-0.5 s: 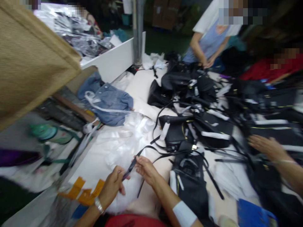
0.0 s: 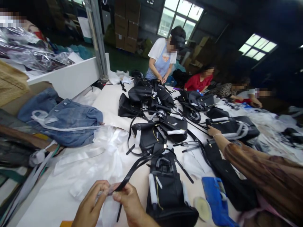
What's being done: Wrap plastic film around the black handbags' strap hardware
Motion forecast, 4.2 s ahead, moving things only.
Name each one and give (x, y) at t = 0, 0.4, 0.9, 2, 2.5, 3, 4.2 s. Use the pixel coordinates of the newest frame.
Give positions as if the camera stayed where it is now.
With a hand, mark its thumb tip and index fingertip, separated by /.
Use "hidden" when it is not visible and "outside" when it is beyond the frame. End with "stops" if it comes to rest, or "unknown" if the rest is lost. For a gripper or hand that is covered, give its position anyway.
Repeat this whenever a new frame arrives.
clear plastic strap sleeve: (112, 189) (114, 194) (110, 192) (138, 162) (131, 164) (122, 166) (111, 181)
left hand: (108, 190)/(109, 188) (112, 188)/(112, 194) (108, 185)/(108, 191) (138, 159)/(139, 162) (127, 161)/(129, 163) (132, 157)/(133, 160) (100, 209)/(104, 200)
right hand: (115, 196)/(115, 188) (129, 177)/(126, 175) (126, 174)/(123, 174) (150, 160)/(147, 155) (141, 162)/(141, 161) (135, 163)/(135, 161) (112, 207)/(115, 212)

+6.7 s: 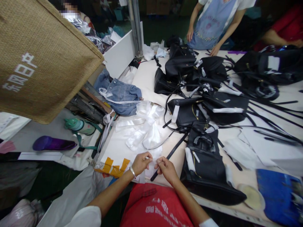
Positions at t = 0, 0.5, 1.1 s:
clear plastic strap sleeve: (151, 164) (146, 167) (147, 170)
left hand: (152, 160)/(152, 161) (149, 160)/(150, 160) (147, 160)/(146, 161)
right hand: (158, 160)/(158, 164) (161, 166)/(164, 168) (162, 167)/(167, 166)

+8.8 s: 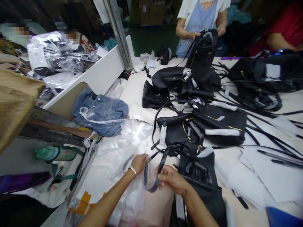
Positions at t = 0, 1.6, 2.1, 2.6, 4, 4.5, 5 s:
black handbag with long straps: (199, 188) (208, 208) outside outside outside outside outside
clear plastic strap sleeve: (151, 184) (204, 193) outside outside outside outside outside
left hand: (148, 159)/(148, 160) (167, 193)/(159, 180) outside outside outside outside outside

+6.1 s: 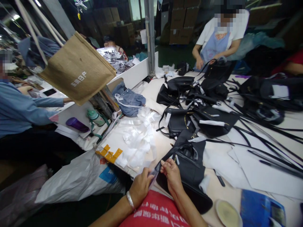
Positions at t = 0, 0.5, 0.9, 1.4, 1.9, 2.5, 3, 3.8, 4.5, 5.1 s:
black handbag with long straps: (188, 170) (188, 166) (192, 165) (195, 161) (194, 163) (194, 167) (193, 165) (195, 165) stops
clear plastic strap sleeve: (153, 177) (153, 172) (157, 168) (164, 166) (165, 168) (167, 166) (168, 161) (176, 155) (187, 151) (187, 152)
left hand: (151, 175)/(152, 174) (150, 170)/(151, 172) (152, 168)/(152, 172) (159, 166)/(159, 168) (162, 164)/(161, 168) (163, 164)/(163, 166) (164, 160)/(163, 162) (175, 151)/(173, 152) (183, 148)/(182, 149) (184, 149)/(182, 151)
right hand: (163, 162)/(165, 163) (160, 166)/(160, 164) (173, 157)/(168, 155) (176, 156)/(171, 155) (173, 163)/(170, 169) (171, 162)/(172, 168) (179, 156)/(178, 155) (183, 151)/(180, 151) (196, 150)/(193, 148) (195, 157)/(192, 154)

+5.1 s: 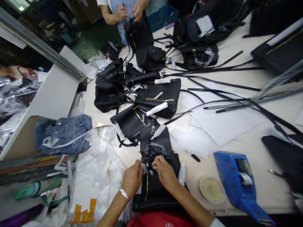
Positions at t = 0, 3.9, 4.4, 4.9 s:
black handbag with long straps: (159, 175) (251, 167) (209, 155) (162, 181)
clear plastic strap sleeve: (144, 168) hidden hidden (139, 209)
right hand: (154, 167)/(150, 168) outside (250, 181)/(234, 175) (147, 169)/(148, 166)

